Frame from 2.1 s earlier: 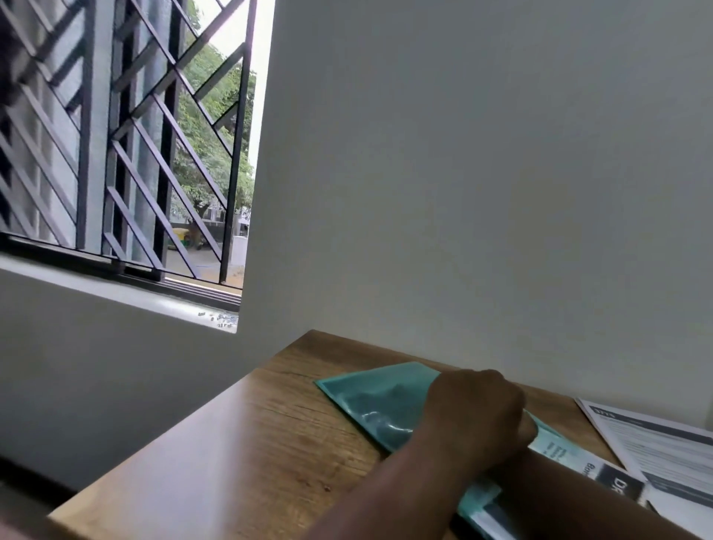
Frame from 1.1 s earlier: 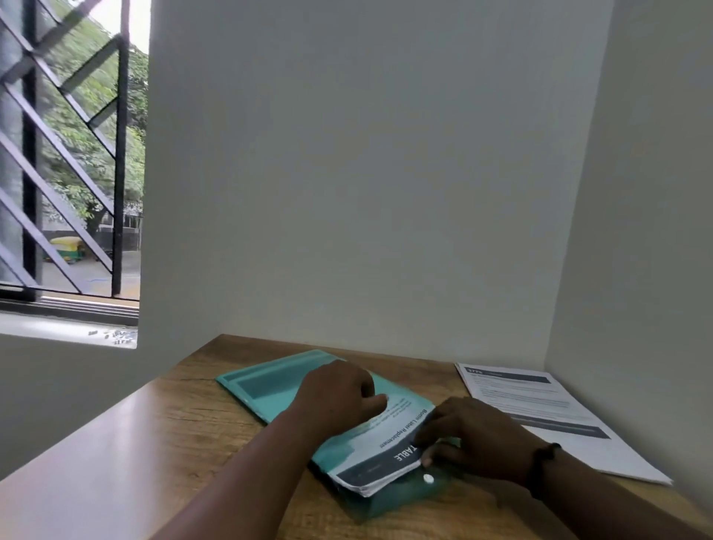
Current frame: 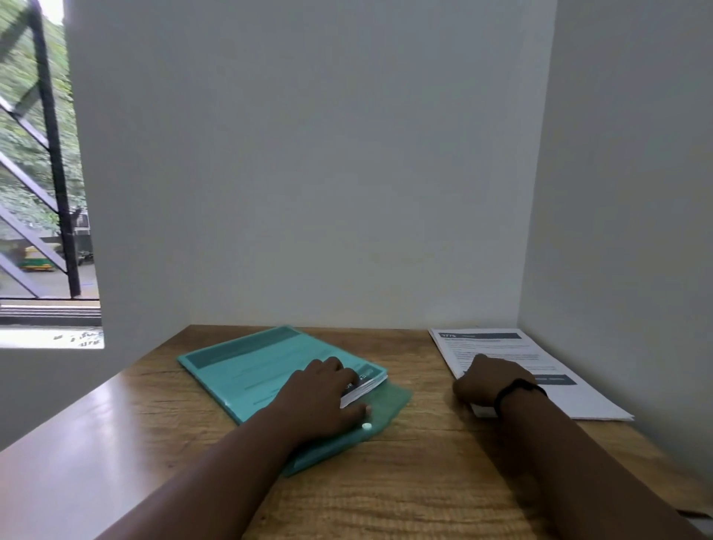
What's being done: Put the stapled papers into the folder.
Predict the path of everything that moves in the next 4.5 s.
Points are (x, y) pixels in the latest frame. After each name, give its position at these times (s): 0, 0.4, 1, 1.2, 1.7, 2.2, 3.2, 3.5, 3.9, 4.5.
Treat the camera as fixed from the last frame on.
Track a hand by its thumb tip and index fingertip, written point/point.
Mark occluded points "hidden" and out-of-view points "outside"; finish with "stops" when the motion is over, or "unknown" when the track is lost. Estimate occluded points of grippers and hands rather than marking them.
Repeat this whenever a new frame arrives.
teal plastic folder: (278, 375) (278, 376) (275, 376) (263, 371) (260, 350) (271, 359) (289, 374) (289, 375) (277, 373) (285, 377)
stapled papers headed 3779: (518, 365) (511, 362) (394, 352) (363, 352) (363, 429) (360, 393) (390, 285) (383, 345) (408, 342) (418, 331)
left hand: (372, 401)/(362, 376) (371, 401)/(361, 381) (357, 338)/(366, 366) (336, 368)/(343, 343) (324, 402)/(341, 387) (275, 292)/(320, 318) (307, 379)/(302, 367) (313, 395)/(307, 372) (300, 397)/(298, 371) (276, 350)/(275, 342)
right hand: (467, 387)/(478, 377) (469, 389)/(478, 381) (362, 382)/(362, 366) (312, 406)/(314, 387) (425, 365)/(416, 334) (436, 352)/(427, 335) (455, 304)/(443, 299) (441, 323)/(429, 324) (467, 332)/(474, 331) (476, 316)/(484, 319)

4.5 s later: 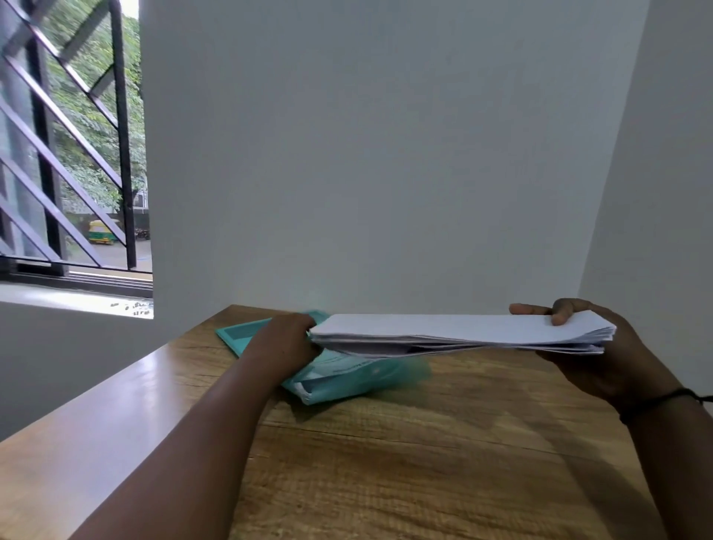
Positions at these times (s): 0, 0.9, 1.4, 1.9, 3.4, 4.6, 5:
teal plastic folder: (323, 365) (322, 365) (341, 354) (332, 365) (321, 363) (332, 358) (337, 360)
stapled papers headed 3779: (459, 333) (387, 374) (411, 385) (392, 356) (381, 386) (357, 360) (348, 358)
left hand: (316, 337)/(315, 330) (325, 300)/(324, 306) (372, 382)/(367, 335) (335, 300)/(336, 289) (367, 344)/(361, 350) (390, 385)/(384, 378) (393, 419)/(393, 381)
right hand: (541, 324)/(547, 328) (429, 364)/(424, 367) (434, 381)/(425, 353) (448, 367)/(441, 362) (432, 391)/(422, 388) (407, 427)/(418, 413) (431, 412)/(424, 410)

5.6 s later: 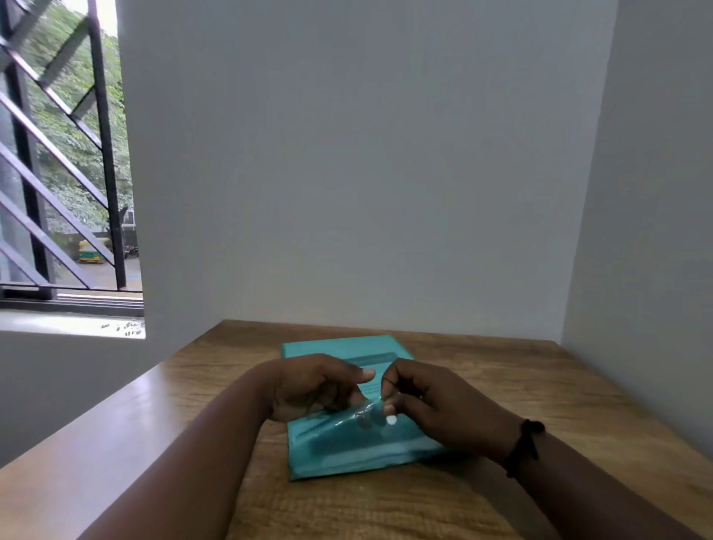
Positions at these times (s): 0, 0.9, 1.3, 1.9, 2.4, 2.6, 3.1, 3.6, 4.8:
teal plastic folder: (356, 401) (357, 405) (359, 393) (351, 476) (340, 426) (340, 419) (331, 423) stops
blue and silver stapler: hidden outside outside outside outside outside (475, 422) (435, 409) (438, 418)
left hand: (376, 396)/(362, 408) (359, 389)/(339, 386) (352, 399)/(314, 393) (401, 521)/(410, 460) (398, 442)/(353, 386) (399, 433)/(358, 381) (398, 437)/(364, 386) (381, 424)/(348, 388) (245, 531)/(200, 460)
right hand: (386, 396)/(382, 399) (366, 434)/(366, 415) (317, 437)/(347, 417) (405, 415)/(406, 392) (685, 482)/(645, 467) outside/(683, 504) (477, 412)/(483, 413) (435, 407)/(445, 411) outside/(512, 497)

